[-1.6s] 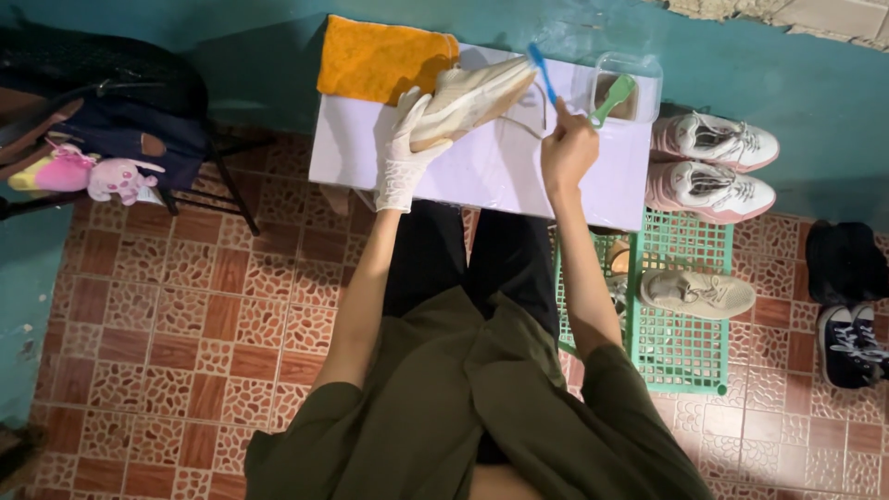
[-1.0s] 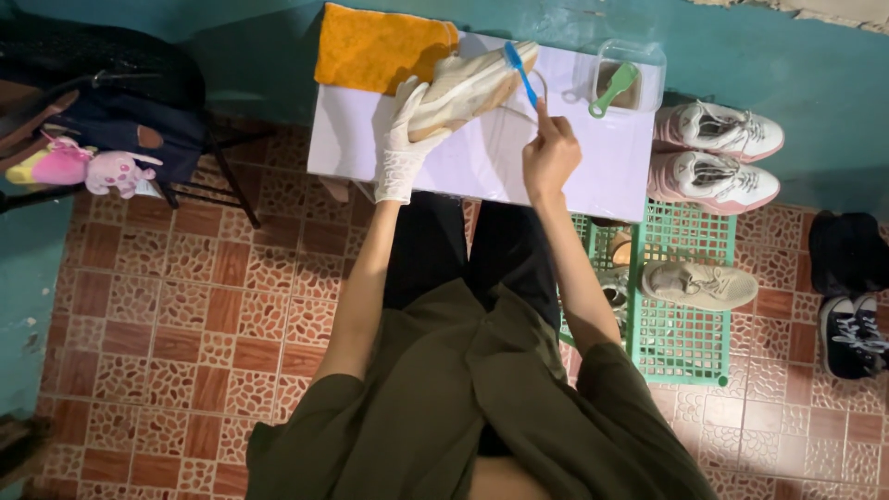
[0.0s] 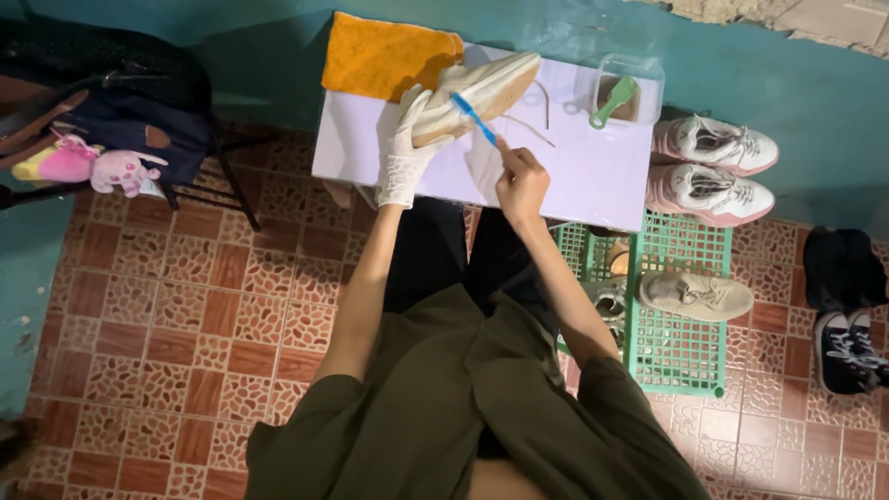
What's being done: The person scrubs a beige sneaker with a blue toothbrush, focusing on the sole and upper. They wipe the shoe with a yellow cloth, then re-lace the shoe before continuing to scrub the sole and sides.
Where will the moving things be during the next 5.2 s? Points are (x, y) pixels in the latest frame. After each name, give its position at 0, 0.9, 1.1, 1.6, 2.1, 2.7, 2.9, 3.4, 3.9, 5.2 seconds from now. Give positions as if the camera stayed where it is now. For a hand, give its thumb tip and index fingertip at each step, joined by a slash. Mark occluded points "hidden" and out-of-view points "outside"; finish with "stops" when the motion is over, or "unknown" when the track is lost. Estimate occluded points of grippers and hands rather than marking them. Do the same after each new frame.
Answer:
beige sneaker: (475, 97) (475, 99) (476, 103) (477, 97) (477, 96) (477, 96) (473, 99) (473, 98) (487, 106) (497, 105)
blue toothbrush: (482, 126) (464, 140) (476, 132) (463, 138) (468, 129) (468, 126) (474, 121) (474, 129) (568, 120) (568, 128)
left hand: (450, 137)/(428, 91) (453, 144)/(429, 95) (453, 145)/(430, 94) (454, 144)/(428, 92) (458, 138)/(431, 89) (457, 135)/(428, 83) (455, 139)/(427, 86) (453, 138)/(429, 95) (471, 130)/(446, 89) (491, 105)/(483, 97)
right hand: (517, 166)/(498, 136) (495, 174)/(476, 159) (505, 167)/(489, 151) (499, 169)/(477, 156) (501, 142)/(484, 136) (504, 141)/(483, 138) (514, 139)/(497, 140) (513, 145)/(503, 159) (572, 151)/(574, 130) (565, 167)/(563, 142)

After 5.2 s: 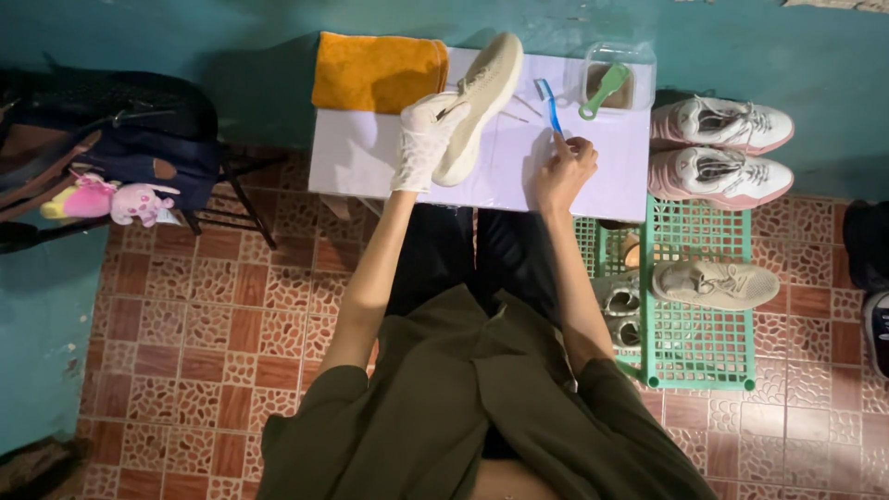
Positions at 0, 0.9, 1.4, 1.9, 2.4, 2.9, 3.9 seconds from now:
beige sneaker: (479, 104) (479, 118) (476, 118) (463, 121) (479, 103) (464, 107) (445, 115)
yellow cloth: (379, 74) (383, 72) (376, 68) (389, 70) (419, 103) (404, 103) (468, 64)
left hand: (473, 105)/(465, 98) (438, 124)/(430, 72) (413, 63)/(414, 58) (435, 62)/(438, 52) (450, 118)/(451, 110) (416, 106)/(432, 114) (410, 71)/(437, 57)
right hand: (558, 160)/(553, 135) (483, 142)/(509, 104) (497, 147)/(500, 109) (491, 148)/(490, 109) (504, 130)/(509, 100) (508, 139)/(497, 108) (492, 131)/(486, 109)

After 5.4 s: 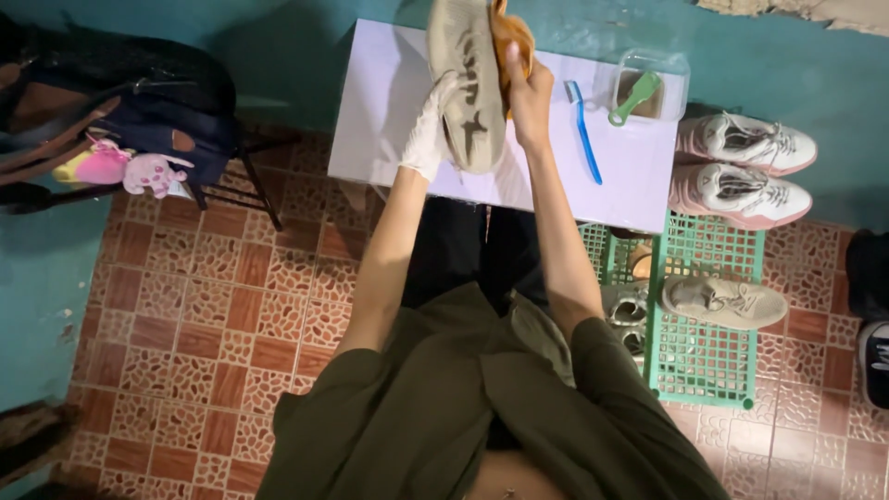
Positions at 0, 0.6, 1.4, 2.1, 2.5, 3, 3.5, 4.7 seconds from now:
beige sneaker: (467, 81) (436, 52) (323, 22) (514, 85) (510, 96) (500, 112) (499, 125) (499, 123)
yellow cloth: (511, 42) (497, 101) (392, 96) stops
left hand: (430, 111)/(449, 80) (415, 46)/(427, 42) (289, 17)/outside (492, 65)/(499, 59) (505, 101)/(506, 93) (494, 84)/(494, 77) (498, 67)/(490, 81) (471, 93)/(474, 77)
right hand: (510, 46)/(511, 79) (506, 93)/(511, 124) (476, 4)/(484, 3) (506, 141)/(523, 107) (531, 146)/(536, 110) (503, 132)/(524, 96) (521, 81)/(520, 81) (496, 106)/(486, 113)

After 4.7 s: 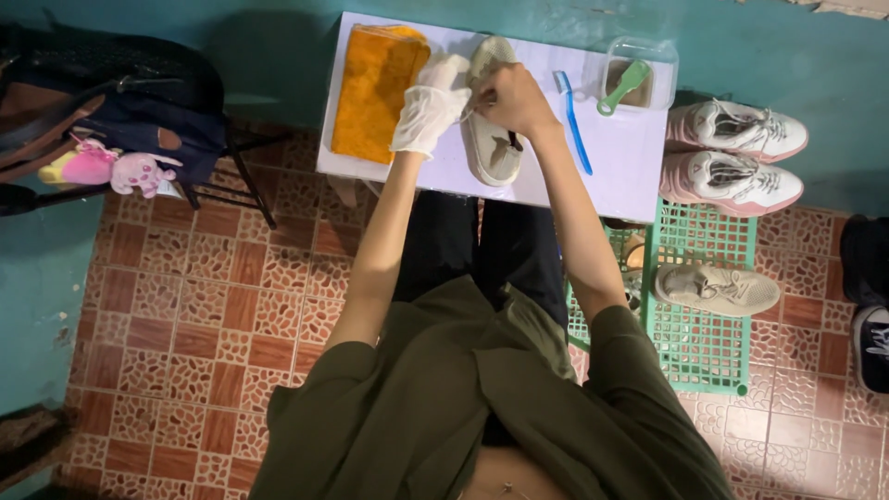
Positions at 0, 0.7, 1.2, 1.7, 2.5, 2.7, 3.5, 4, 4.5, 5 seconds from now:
left hand: (464, 88)/(466, 71) (488, 80)/(495, 71) (503, 91)/(494, 96) (497, 77)/(496, 84) (500, 77)/(498, 84) (500, 77)/(496, 90) (494, 82)/(495, 88) (473, 81)/(478, 78) (438, 81)/(442, 79) (421, 89)/(423, 88)
right hand: (488, 100)/(479, 108) (498, 67)/(499, 73) (520, 56)/(521, 51) (499, 94)/(503, 89) (521, 76)/(517, 70) (527, 77)/(519, 69) (535, 77)/(531, 66) (540, 77)/(537, 65) (537, 81)/(537, 89) (584, 68)/(583, 87)

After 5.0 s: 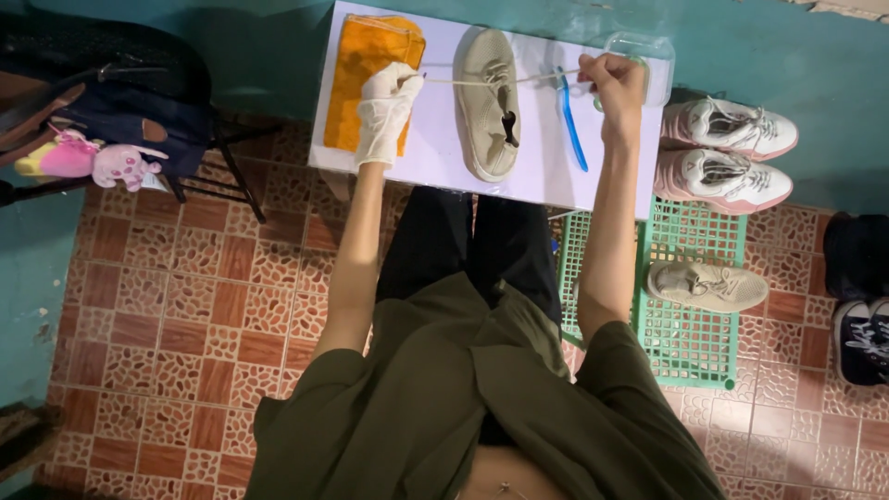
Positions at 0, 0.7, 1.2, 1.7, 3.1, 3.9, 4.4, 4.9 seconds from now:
left hand: (417, 80)/(420, 79) (498, 121)/(494, 100) (477, 91)/(475, 96) (479, 102)/(473, 69) (464, 76)/(470, 79) (490, 62)/(499, 48) (493, 83)/(503, 60) (496, 71)/(489, 70)
right hand: (583, 61)/(582, 81) (516, 119)/(510, 92) (529, 117)/(528, 86) (502, 118)/(514, 87) (518, 94)/(519, 93) (507, 70)/(508, 61) (503, 71)/(507, 65) (503, 70)/(500, 64)

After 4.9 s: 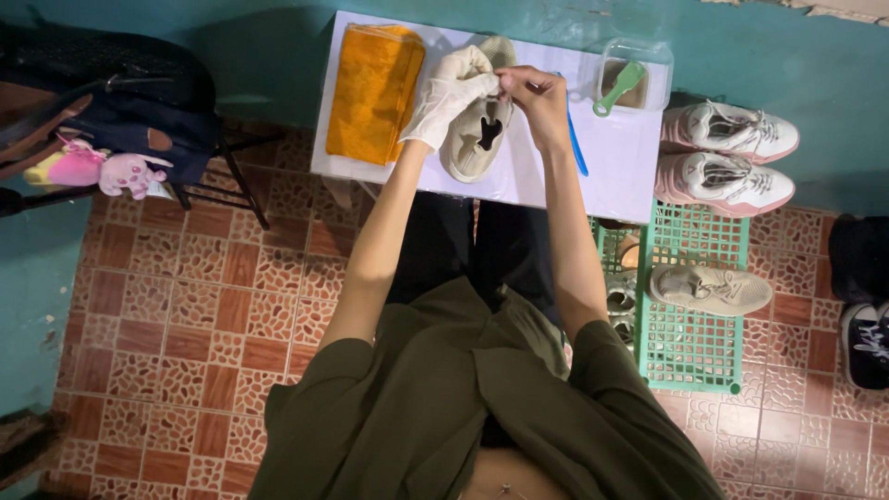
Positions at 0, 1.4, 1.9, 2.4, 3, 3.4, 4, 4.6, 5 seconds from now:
beige sneaker: (479, 112) (479, 111) (479, 108) (479, 109) (482, 108) (483, 103) (484, 105) (479, 97) (479, 92)
blue toothbrush: (574, 132) (574, 132) (574, 132) (574, 132) (574, 132) (574, 132) (574, 132) (574, 132) (556, 107)
left hand: (494, 78)/(488, 77) (486, 74)/(483, 82) (451, 82)/(451, 93) (444, 84)/(439, 94) (486, 103)/(489, 93) (479, 113)/(479, 107) (475, 102)/(478, 98) (457, 90)/(460, 94) (470, 102)/(478, 93)
right hand: (502, 77)/(498, 71) (496, 84)/(504, 84) (528, 101)/(534, 104) (538, 114)/(544, 117) (524, 114)/(531, 110) (494, 118)/(501, 119) (506, 120)/(502, 112) (511, 115)/(505, 114) (557, 126)/(552, 110)

